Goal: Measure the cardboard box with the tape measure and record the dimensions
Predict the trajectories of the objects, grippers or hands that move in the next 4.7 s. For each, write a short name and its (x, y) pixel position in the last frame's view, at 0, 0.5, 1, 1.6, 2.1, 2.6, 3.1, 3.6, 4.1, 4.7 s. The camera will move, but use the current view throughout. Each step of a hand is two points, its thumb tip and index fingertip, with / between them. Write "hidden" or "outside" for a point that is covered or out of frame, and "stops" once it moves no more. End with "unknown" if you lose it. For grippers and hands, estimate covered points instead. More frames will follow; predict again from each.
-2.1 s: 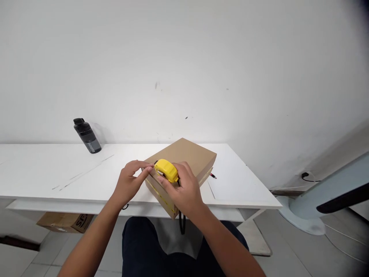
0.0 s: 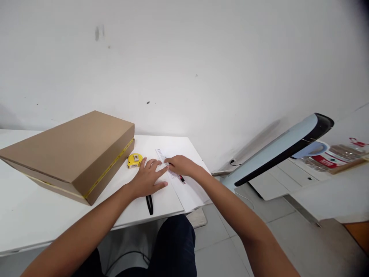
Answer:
red and black pen: (178, 173) (185, 173) (179, 177) (177, 177) (177, 177) (177, 176) (177, 177) (177, 177) (184, 177) (172, 203)
left hand: (167, 183)/(169, 170) (167, 188)/(167, 173) (168, 189)/(168, 171) (168, 189)/(167, 172) (168, 189)/(167, 172) (168, 189)/(167, 171) (168, 190)/(167, 171) (168, 189)/(168, 171) (166, 190)/(167, 173) (64, 180)/(54, 155)
right hand: (171, 165)/(165, 163) (179, 165)/(175, 175) (167, 177)/(168, 185) (168, 177)/(170, 185) (168, 177)/(172, 185) (169, 176)/(173, 185) (169, 176)/(174, 185) (170, 175)/(175, 185) (181, 163)/(179, 165) (151, 167)/(152, 161)

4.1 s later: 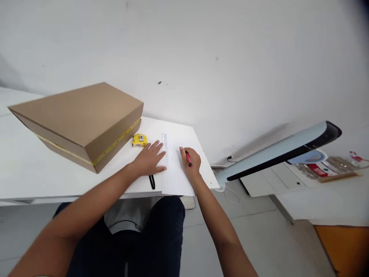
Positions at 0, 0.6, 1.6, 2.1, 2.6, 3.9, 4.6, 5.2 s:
cardboard box with yellow tape: (84, 125) (91, 124) (88, 148) (45, 164) (45, 164) (45, 164) (75, 142) (58, 147)
yellow tape measure: (140, 140) (140, 140) (147, 148) (107, 197) (148, 132) (157, 153) (127, 174) outside
red and black pen: (188, 158) (178, 156) stops
left hand: (166, 170)/(169, 156) (76, 143)/(65, 118) (70, 188)/(56, 162) (44, 248)/(52, 242) outside (20, 211)/(24, 213) (99, 165)/(105, 147) (43, 171)/(28, 143)
right hand: (184, 148)/(181, 151) (154, 148)/(155, 143) (154, 148)/(151, 134) (67, 257)/(92, 177) (140, 136)/(154, 110) (152, 163)/(159, 136) (123, 184)/(145, 155) outside

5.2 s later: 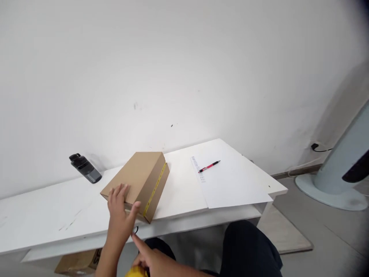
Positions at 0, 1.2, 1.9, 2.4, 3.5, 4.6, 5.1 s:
cardboard box with yellow tape: (138, 183) (162, 184) (162, 184) (162, 184) (162, 184) (166, 186) (167, 194)
yellow tape measure: (136, 272) (161, 219) (209, 156) (207, 159) (205, 191) (207, 193) (204, 182)
left hand: (136, 198)/(129, 185) (148, 238)/(149, 235) (131, 196)/(130, 196) (132, 203)/(134, 196) (170, 212)/(171, 214) (144, 222)/(139, 206) (162, 240)/(145, 216)
right hand: outside/(127, 236) (158, 228)/(158, 201) (212, 159)/(210, 141) (210, 160)/(205, 148) (207, 191)/(203, 176) (203, 191)/(197, 175) (195, 176)/(194, 153)

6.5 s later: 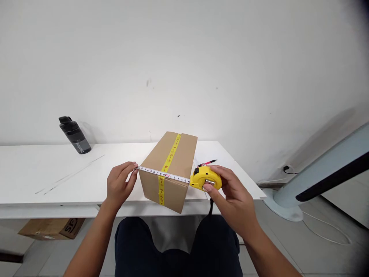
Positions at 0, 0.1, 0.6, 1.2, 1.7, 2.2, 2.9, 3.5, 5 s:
yellow tape measure: (206, 179) (206, 179) (205, 183) (208, 205) (203, 233) (226, 197) (203, 191) (206, 195) (206, 195)
left hand: (134, 171)/(137, 165) (135, 171)/(138, 165) (138, 172)/(141, 164) (155, 207)/(156, 208) (208, 245)/(200, 215) (236, 214)/(232, 193) (209, 203)/(211, 188) stops
right hand: (206, 185)/(209, 167) (206, 186)/(208, 169) (206, 187)/(207, 170) (208, 210)/(210, 188) (206, 236)/(201, 213) (211, 162)/(211, 157) (193, 167)/(191, 164) (195, 170)/(195, 173) (195, 169)/(196, 174)

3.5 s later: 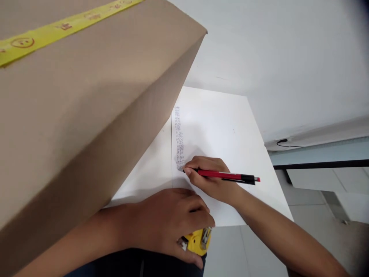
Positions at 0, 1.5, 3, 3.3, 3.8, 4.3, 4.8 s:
yellow tape measure: (198, 239) (197, 242) (196, 246) (188, 238) outside outside hidden
red and black pen: (221, 175) (221, 183) (246, 165) (210, 156) hidden hidden hidden
left hand: (208, 274)/(212, 230) (203, 276)/(211, 234) outside/(213, 238) (196, 265)/(205, 225) outside outside unknown
right hand: (186, 170)/(185, 177) (187, 171)/(186, 181) (215, 143)/(213, 137) (215, 138)/(207, 126) outside/(167, 203) outside unknown

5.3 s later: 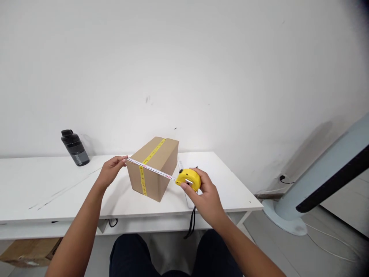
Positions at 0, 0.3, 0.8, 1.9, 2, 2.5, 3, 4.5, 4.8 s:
cardboard box with yellow tape: (153, 167) (154, 168) (157, 167) (158, 165) (158, 165) (146, 162) (151, 178) stops
yellow tape measure: (189, 180) (177, 173) (186, 162) (197, 199) (203, 198) (226, 202) (224, 192) (199, 172) (196, 174)
left hand: (127, 160)/(128, 158) (130, 168)/(131, 163) (137, 170)/(137, 164) (181, 210)/(184, 206) (190, 208)/(189, 196) (154, 174)/(154, 165) (135, 202)/(142, 190) (114, 184)/(116, 180) (114, 184)/(117, 181)
right hand: (181, 183)/(185, 171) (172, 176)/(173, 164) (184, 166)/(183, 153) (194, 204)/(192, 183) (201, 202)/(199, 185) (226, 198)/(227, 193) (220, 192)/(223, 179) (200, 170)/(201, 162) (198, 173)/(199, 164)

